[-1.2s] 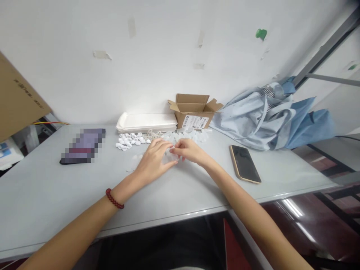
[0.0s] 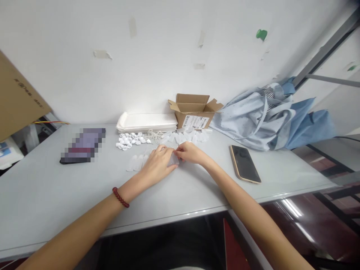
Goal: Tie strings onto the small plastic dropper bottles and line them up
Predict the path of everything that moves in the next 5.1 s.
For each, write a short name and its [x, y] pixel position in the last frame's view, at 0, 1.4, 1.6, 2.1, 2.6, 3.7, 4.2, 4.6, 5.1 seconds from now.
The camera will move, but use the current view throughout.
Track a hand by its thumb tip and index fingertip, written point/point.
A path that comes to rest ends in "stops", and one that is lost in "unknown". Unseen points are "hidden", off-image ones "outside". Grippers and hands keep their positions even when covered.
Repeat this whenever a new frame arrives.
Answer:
small translucent dropper bottle: hidden hidden hidden [177, 134] [180, 130] [175, 137] [175, 137] [172, 142] [167, 142]
left hand: [176, 165]/[177, 156] [158, 135]/[160, 131] [157, 133]/[159, 130] [155, 136]/[158, 139] [159, 144]/[161, 145] [170, 141]/[168, 146] [169, 138]/[164, 147] [157, 139]/[163, 138] [160, 141]/[163, 140]
right hand: [177, 154]/[179, 159] [163, 146]/[160, 149] [164, 146]/[160, 146] [176, 133]/[173, 134] [180, 133]/[177, 126] [179, 135]/[182, 136] [178, 138]/[180, 138] [169, 145]/[173, 140] [168, 146]/[170, 139]

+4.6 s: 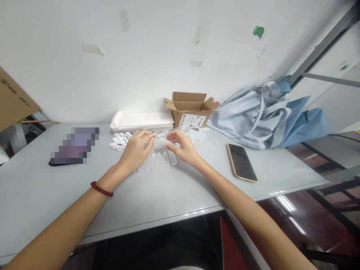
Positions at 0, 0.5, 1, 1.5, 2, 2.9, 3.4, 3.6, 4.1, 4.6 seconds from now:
small translucent dropper bottle: [168, 142] [163, 142] [166, 141] [167, 141] [163, 147] [171, 146] [173, 153] [175, 157] stops
left hand: [153, 139]/[159, 138] [156, 141]/[158, 140] [161, 142]/[163, 140] [162, 144]/[165, 142] [170, 151]/[170, 138] [174, 155]/[174, 141] [179, 161]/[179, 145] [182, 164]/[180, 149] [181, 165]/[179, 154] [179, 165]/[177, 156]
right hand: [165, 145]/[169, 140] [164, 146]/[166, 139] [166, 147]/[161, 137] [167, 142]/[165, 138] [168, 141]/[163, 144] [174, 145]/[165, 138] [176, 151]/[173, 154] [178, 153]/[179, 157] [180, 158]/[179, 160] [178, 157]/[177, 157]

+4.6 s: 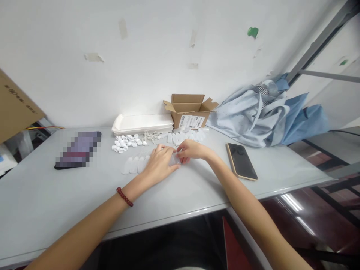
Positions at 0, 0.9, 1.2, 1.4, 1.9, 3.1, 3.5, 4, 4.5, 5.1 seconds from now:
small translucent dropper bottle: hidden [182, 142] [183, 142] [182, 143] [171, 141] [167, 144] [166, 141] [169, 145] [182, 150] [184, 155]
thin white string: hidden hidden [146, 125] [146, 123] [161, 139] [161, 142] [162, 137] hidden hidden hidden
left hand: [179, 165]/[177, 156] [148, 140]/[150, 137] [145, 137]/[146, 127] [143, 135]/[146, 126] [160, 143]/[163, 143] [162, 142]/[162, 145] [163, 140]/[164, 142] [172, 152]/[169, 138] [187, 159]/[185, 148] [185, 164]/[182, 152]
right hand: [177, 157]/[176, 157] [187, 145]/[181, 142] [188, 145]/[181, 142] [187, 145]/[181, 142] [176, 143]/[171, 140] [168, 148]/[161, 142] [167, 144]/[163, 141] [169, 142]/[166, 144] [181, 148]/[185, 154] [183, 154]/[185, 156]

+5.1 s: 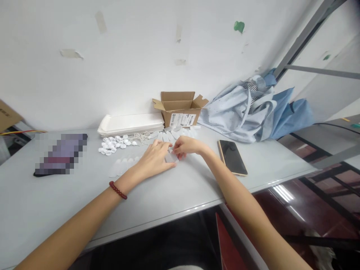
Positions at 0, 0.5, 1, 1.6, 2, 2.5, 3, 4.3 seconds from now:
small translucent dropper bottle: hidden hidden hidden hidden [175, 136] [179, 135] [177, 138] [157, 140]
left hand: [175, 163]/[173, 151] [169, 163]/[170, 150] [160, 150]/[160, 141] [130, 141]/[141, 139] [132, 143]/[143, 139] [128, 135]/[138, 128] [129, 135]/[139, 134] [150, 133]/[150, 132]
right hand: [173, 154]/[175, 156] [172, 154]/[173, 155] [172, 150]/[174, 154] [172, 138]/[167, 136] [181, 134]/[175, 133] [180, 135]/[181, 133] [179, 138]/[179, 140] [159, 146]/[160, 142]

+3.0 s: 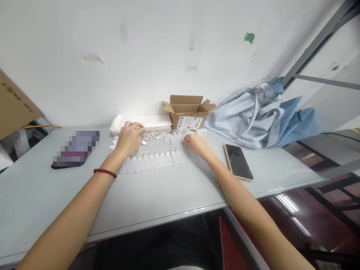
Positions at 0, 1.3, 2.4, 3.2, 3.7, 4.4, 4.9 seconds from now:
small translucent dropper bottle: [184, 140] [168, 140] [169, 142] [161, 149] [121, 193] [116, 193] [114, 194]
left hand: [139, 135]/[148, 134] [162, 133]/[161, 132] [169, 138]/[164, 142] [164, 157]/[166, 144] [119, 202]/[123, 188] [118, 202]/[125, 181] [127, 177]/[130, 169]
right hand: [186, 140]/[185, 141] [168, 146]/[170, 142] [165, 147]/[165, 141] [162, 148]/[159, 149] [133, 203]/[126, 192] [133, 208]/[123, 189] [158, 149]/[155, 148]

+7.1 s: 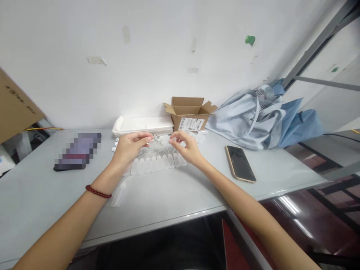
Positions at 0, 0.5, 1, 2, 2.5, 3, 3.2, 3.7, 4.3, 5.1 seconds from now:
small translucent dropper bottle: [170, 141] [162, 142] [161, 144] [164, 142] [161, 149] [132, 194] [129, 200] [126, 199] stops
thin white string: [148, 132] [154, 139] [155, 140] hidden hidden hidden hidden hidden hidden hidden
left hand: [153, 137]/[153, 137] [155, 139]/[153, 138] [157, 138]/[156, 141] [162, 149]/[161, 137] [165, 156]/[167, 144] [131, 203]/[137, 183] [126, 208]/[135, 190] [123, 205]/[134, 189] [119, 207]/[128, 185] [121, 205]/[126, 183]
right hand: [171, 141]/[171, 140] [165, 147]/[169, 147] [165, 149]/[168, 148] [165, 147]/[164, 140] [161, 153]/[164, 145] [141, 194]/[139, 188] [140, 201]/[137, 195] [139, 203]/[135, 195] [139, 208]/[130, 193] [140, 204]/[133, 190]

